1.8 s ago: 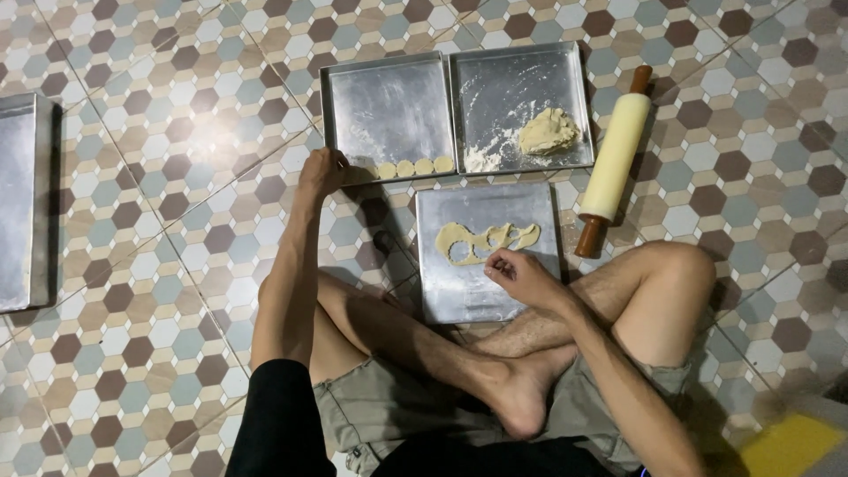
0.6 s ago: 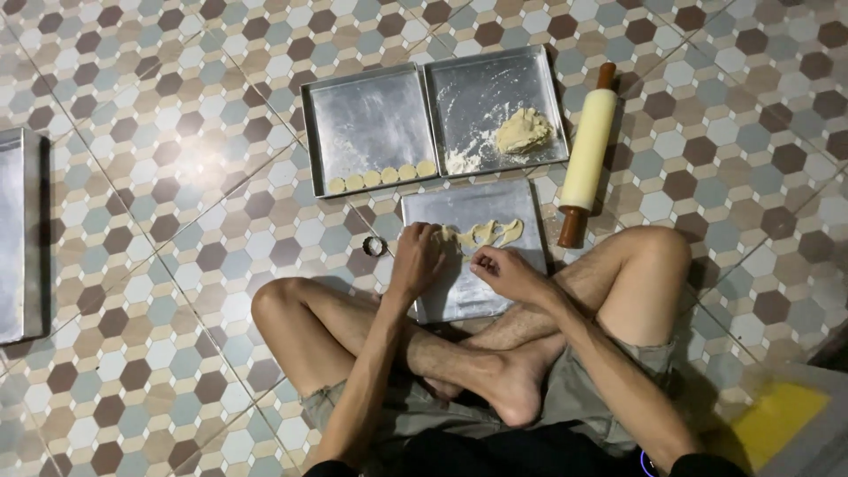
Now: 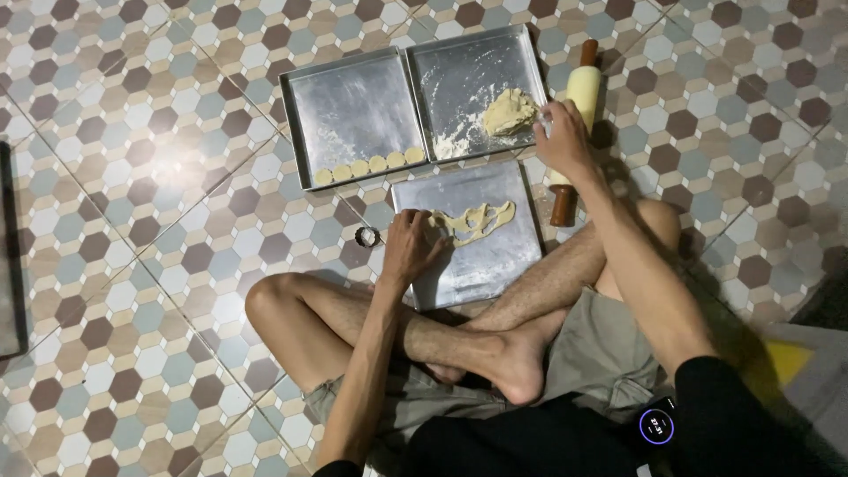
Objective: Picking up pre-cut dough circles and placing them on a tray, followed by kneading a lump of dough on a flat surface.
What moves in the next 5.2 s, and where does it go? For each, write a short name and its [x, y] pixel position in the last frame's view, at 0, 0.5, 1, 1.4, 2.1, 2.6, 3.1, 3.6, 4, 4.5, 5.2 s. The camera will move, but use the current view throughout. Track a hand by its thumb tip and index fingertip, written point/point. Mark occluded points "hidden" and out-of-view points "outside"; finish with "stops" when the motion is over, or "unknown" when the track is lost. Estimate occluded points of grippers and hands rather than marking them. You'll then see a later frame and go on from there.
pale flattened dough piece: [470, 223] [483, 220] [506, 193] stops
small ragged dough chunk: hidden hidden hidden hidden hidden [540, 105] [538, 109] [537, 108] [539, 105] [539, 114] [562, 90]
left hand: [444, 239]/[430, 214] [436, 209]/[426, 198] [504, 150]/[516, 94] [504, 125]/[512, 94] [525, 114]/[535, 80] [520, 111]/[525, 96] [519, 117]/[524, 98] [528, 118]/[535, 88] [519, 113]/[528, 92] [518, 123]/[528, 94] [517, 117]/[511, 63]
right hand: [536, 125]/[541, 114] [496, 128]/[519, 104] [512, 121]/[517, 112] [534, 113]/[529, 111] [540, 113]/[539, 109] [542, 109]/[545, 114] [541, 114]/[539, 100] [531, 115]/[539, 98] [540, 110]/[539, 110] [539, 116]/[540, 108] [560, 96]/[558, 74]

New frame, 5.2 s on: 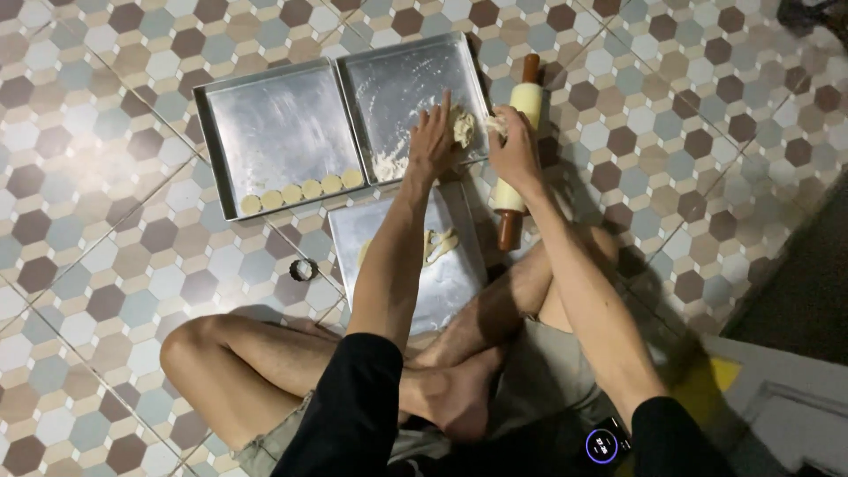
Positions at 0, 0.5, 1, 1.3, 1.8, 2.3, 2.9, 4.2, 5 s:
pale flattened dough piece: [435, 245] [435, 245] [435, 245] [435, 245] [435, 245] [435, 245] [416, 272] [358, 286] [448, 292]
small ragged dough chunk: [496, 125] [462, 135] [461, 139] [460, 141] [474, 162] [458, 225] hidden hidden hidden
left hand: [456, 144]/[447, 90] [459, 149]/[448, 106] [454, 137]/[449, 108] [458, 144]/[458, 107] [462, 149]/[458, 108] [463, 162]/[456, 113] [404, 288]/[368, 248] [367, 255]/[383, 280] [410, 275]/[406, 279]
right hand: [494, 130]/[491, 108] [465, 151]/[457, 117] [465, 141]/[460, 127] [463, 142]/[464, 136] [464, 162]/[462, 154] [455, 234]/[449, 217] [446, 275]/[441, 246] [404, 263]/[401, 277] [461, 239]/[438, 260]

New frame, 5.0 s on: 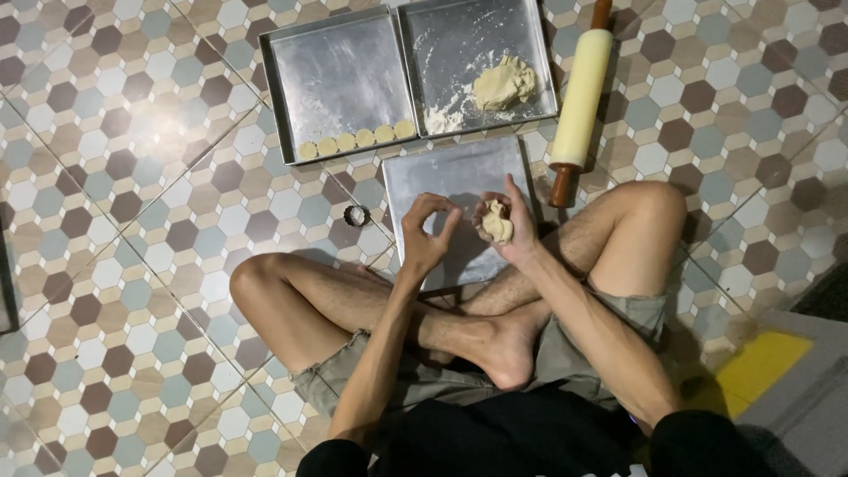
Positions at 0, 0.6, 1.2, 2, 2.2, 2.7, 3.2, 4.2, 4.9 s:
pale flattened dough piece: [497, 223] [455, 217] [418, 233] [501, 218] [509, 224] [446, 215] [442, 250] [448, 246] [442, 228]
left hand: [459, 208]/[455, 211] [427, 195]/[458, 197] [375, 202]/[412, 229] [430, 204]/[463, 222] [428, 198]/[459, 218] [421, 195]/[443, 205] [393, 196]/[421, 232] [439, 196]/[459, 228] [405, 191]/[442, 218]
right hand: [512, 176]/[487, 198] [476, 205]/[446, 197] [484, 195]/[461, 202] [513, 177]/[497, 197] [521, 181]/[512, 214] [479, 193]/[444, 194] [449, 239]/[441, 230] [454, 220]/[465, 255] [447, 234]/[466, 251]

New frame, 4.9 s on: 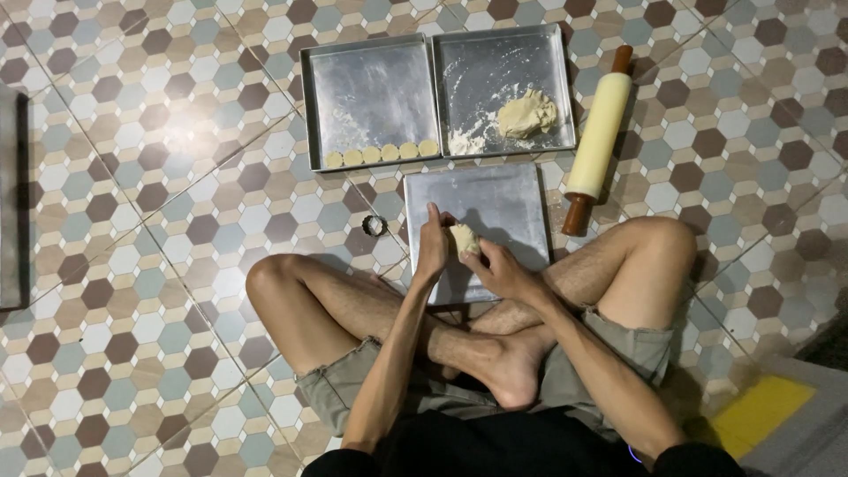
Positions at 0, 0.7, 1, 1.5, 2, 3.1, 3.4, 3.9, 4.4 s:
pale flattened dough piece: [464, 241] [467, 265] [473, 251] [483, 255] [487, 237] [487, 238] [489, 246] [486, 245] [484, 254]
left hand: [427, 204]/[460, 233] [447, 209]/[448, 252] [452, 210]/[472, 225] [482, 227]/[478, 258] [494, 234]/[489, 254] [486, 235]/[479, 256] [494, 235]/[481, 270] [481, 225]/[483, 237] [491, 245]/[485, 242]
right hand: [464, 249]/[481, 268] [469, 245]/[477, 270] [476, 234]/[485, 258] [482, 226]/[494, 265] [499, 222]/[495, 251] [498, 215]/[505, 239] [493, 227]/[496, 247] [488, 231]/[481, 234] [492, 231]/[495, 252]

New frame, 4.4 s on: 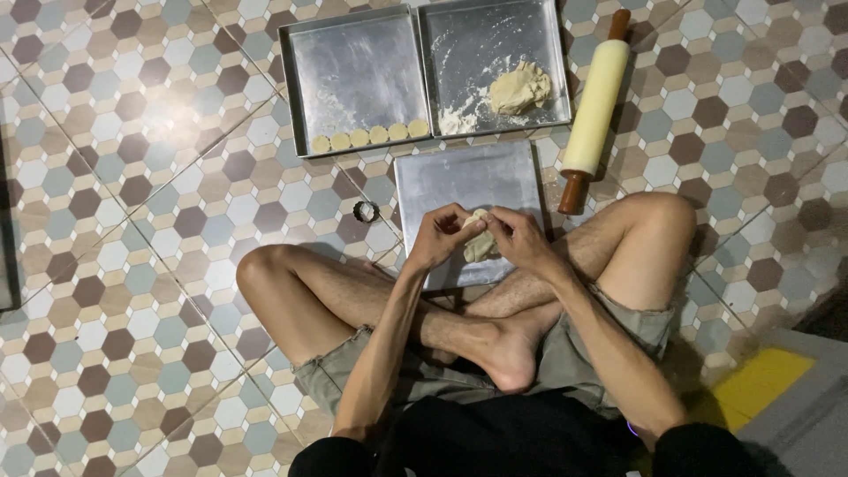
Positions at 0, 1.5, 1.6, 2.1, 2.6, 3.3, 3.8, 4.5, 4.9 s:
left hand: [485, 226]/[479, 224] [443, 197]/[455, 241] [441, 197]/[452, 240] [437, 190]/[459, 225] [448, 197]/[453, 237] [480, 208]/[473, 239] [469, 208]/[470, 244] [472, 209]/[467, 245] [492, 220]/[478, 248]
right hand: [486, 212]/[490, 233] [466, 235]/[476, 240] [463, 239]/[470, 241] [474, 223]/[483, 229] [466, 220]/[487, 244] [484, 212]/[494, 243] [483, 210]/[489, 236] [483, 203]/[489, 231] [496, 197]/[484, 205]

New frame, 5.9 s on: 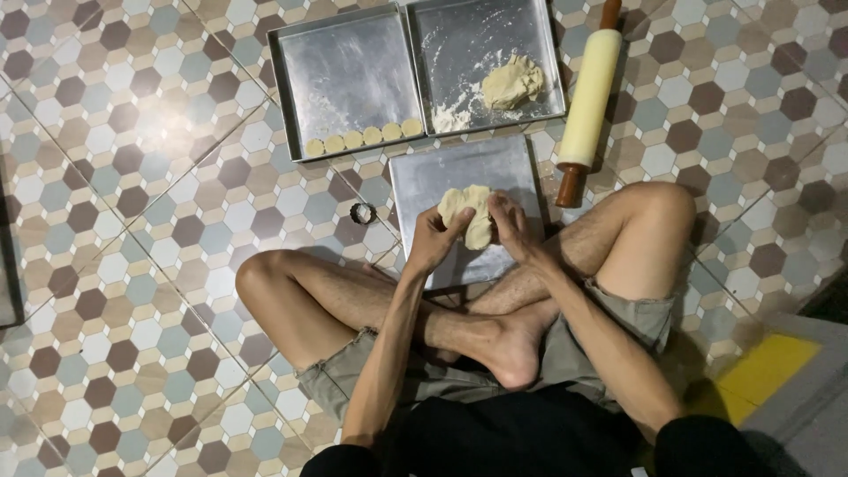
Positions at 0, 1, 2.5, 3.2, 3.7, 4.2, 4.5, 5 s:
pale flattened dough piece: [469, 216] [465, 243] [467, 243] [471, 221] [475, 225] [477, 231] [474, 235] [485, 216]
left hand: [474, 210]/[465, 229] [452, 195]/[451, 236] [436, 190]/[449, 233] [459, 199]/[461, 202] [474, 211]/[469, 223] [479, 217]/[472, 226] [473, 207]/[473, 239] [461, 194]/[471, 221]
right hand: [489, 193]/[484, 207] [457, 236]/[477, 251] [464, 216]/[471, 241] [472, 227]/[486, 239] [473, 218]/[485, 228] [482, 205]/[487, 227] [477, 205]/[487, 231] [495, 192]/[499, 217]

